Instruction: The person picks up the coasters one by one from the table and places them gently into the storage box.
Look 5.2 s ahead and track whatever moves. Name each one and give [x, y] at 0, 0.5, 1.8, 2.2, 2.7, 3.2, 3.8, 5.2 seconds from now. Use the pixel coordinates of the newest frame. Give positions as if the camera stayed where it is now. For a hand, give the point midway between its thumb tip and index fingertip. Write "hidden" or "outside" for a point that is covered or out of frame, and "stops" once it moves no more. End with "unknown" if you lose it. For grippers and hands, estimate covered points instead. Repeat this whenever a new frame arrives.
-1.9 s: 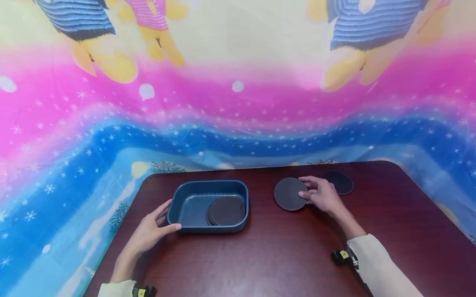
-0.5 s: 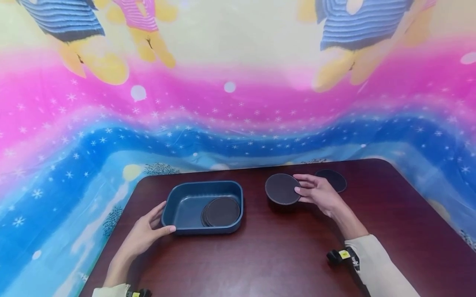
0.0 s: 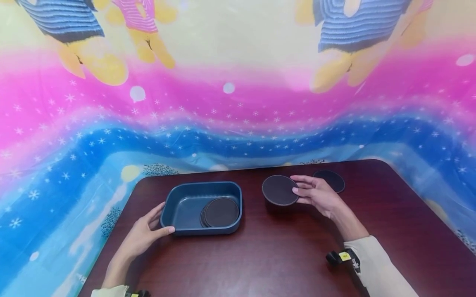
round dark brown coaster: [280, 191] [278, 192] [268, 195] [259, 200] [253, 200] [247, 201] [241, 200] [228, 201]
right hand: [295, 184] [293, 184] [282, 188] [274, 192] [268, 192] [261, 193] [255, 193] [241, 193]

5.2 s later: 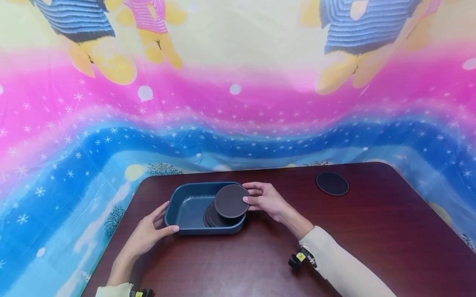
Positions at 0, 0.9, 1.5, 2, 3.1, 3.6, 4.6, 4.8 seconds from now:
round dark brown coaster: [232, 201] [226, 202] [225, 204] [225, 206] [227, 210] stops
right hand: [245, 193] [236, 193] [233, 194] [232, 194] [273, 186] [308, 180] [337, 172] [337, 173]

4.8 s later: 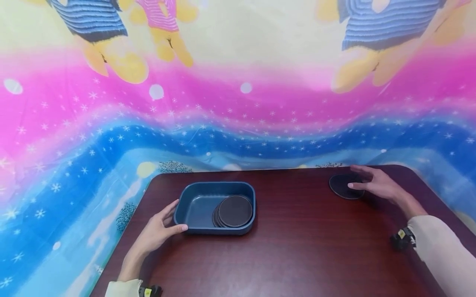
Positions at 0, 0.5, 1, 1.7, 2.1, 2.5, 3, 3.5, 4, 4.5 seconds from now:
round dark brown coaster: [347, 186] [347, 187] [348, 186] [349, 192] [340, 192] [335, 191] [340, 189] [336, 188] [333, 189] [328, 190]
right hand: [352, 176] [349, 183] [354, 180] [359, 185] [352, 184] [348, 185] [353, 183] [351, 182] [348, 183] [342, 183]

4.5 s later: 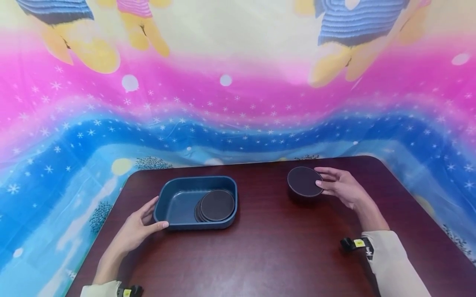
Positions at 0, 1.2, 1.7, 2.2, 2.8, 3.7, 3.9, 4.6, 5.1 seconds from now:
round dark brown coaster: [306, 181] [290, 186] [281, 189] [276, 187] [268, 188] [248, 191] [244, 192] [232, 195] [226, 195]
right hand: [319, 175] [303, 179] [293, 182] [289, 181] [280, 181] [260, 184] [255, 184] [243, 187] [237, 186]

